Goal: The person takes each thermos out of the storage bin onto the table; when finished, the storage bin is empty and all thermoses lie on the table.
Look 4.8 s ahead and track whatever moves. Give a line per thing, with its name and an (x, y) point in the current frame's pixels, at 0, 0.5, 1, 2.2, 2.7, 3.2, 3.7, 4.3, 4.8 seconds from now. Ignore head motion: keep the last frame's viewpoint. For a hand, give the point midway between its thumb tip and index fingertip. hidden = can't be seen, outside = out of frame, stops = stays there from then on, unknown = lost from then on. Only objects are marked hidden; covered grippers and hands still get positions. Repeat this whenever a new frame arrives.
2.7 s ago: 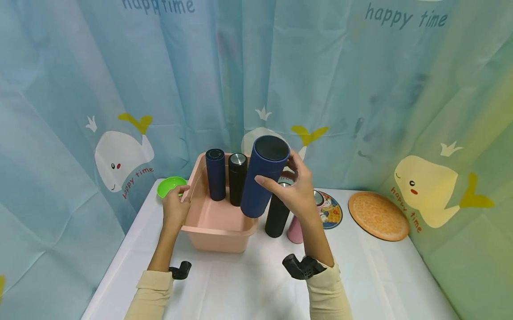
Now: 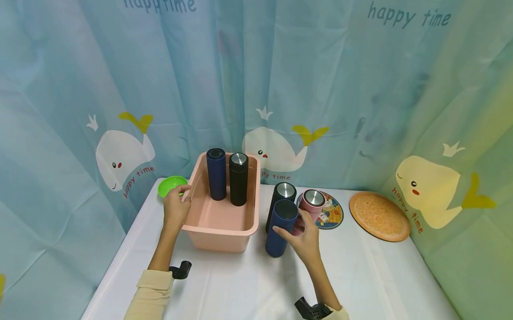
right hand: (293, 219) (293, 219) (296, 220) (297, 220) (301, 217) (305, 210) (301, 195) (269, 182) (251, 184)

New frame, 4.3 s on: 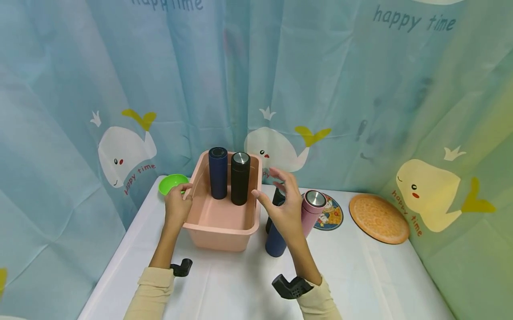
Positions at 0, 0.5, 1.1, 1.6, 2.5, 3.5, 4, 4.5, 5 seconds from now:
right hand: (272, 181) (254, 183) (251, 183) (252, 172) (251, 162) stops

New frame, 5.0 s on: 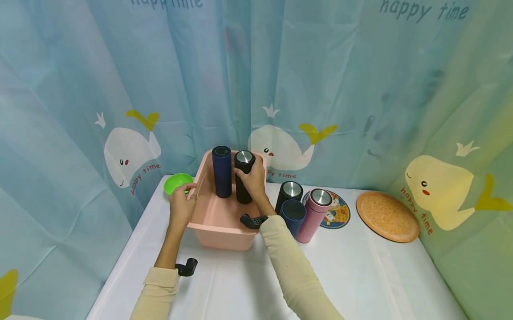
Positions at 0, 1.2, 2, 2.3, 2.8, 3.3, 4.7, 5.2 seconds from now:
black thermos with handle: (244, 177) (242, 172) (237, 170) (238, 172) (244, 185) (245, 208) (302, 243) (316, 238)
right hand: (253, 161) (249, 155) (244, 150) (247, 150) (251, 164) (256, 187) (316, 228) (331, 225)

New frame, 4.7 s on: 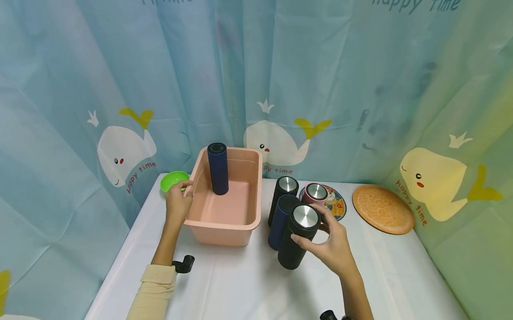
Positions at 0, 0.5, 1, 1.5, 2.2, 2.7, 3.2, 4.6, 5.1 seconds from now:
black thermos with handle: (298, 236) (312, 231) stops
right hand: (311, 222) (327, 218) (324, 216) (326, 215) (325, 217) (326, 217) (328, 216) (321, 186) (288, 177)

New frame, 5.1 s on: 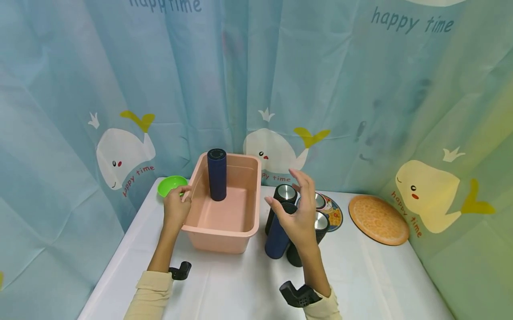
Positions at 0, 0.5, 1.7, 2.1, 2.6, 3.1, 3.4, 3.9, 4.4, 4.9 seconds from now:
right hand: (288, 185) (263, 178) (239, 166) (237, 164) (234, 159) (227, 163) stops

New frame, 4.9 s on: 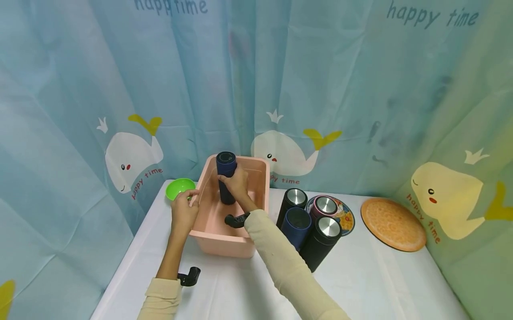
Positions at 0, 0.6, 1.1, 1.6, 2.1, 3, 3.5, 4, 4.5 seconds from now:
navy blue thermos with printed lid: (227, 178) (228, 176) (230, 173) (232, 172) (236, 176) (246, 187) (264, 204) (283, 222) (298, 241)
right hand: (236, 169) (238, 165) (242, 162) (243, 161) (246, 165) (257, 178) (275, 194) (295, 214) (311, 235)

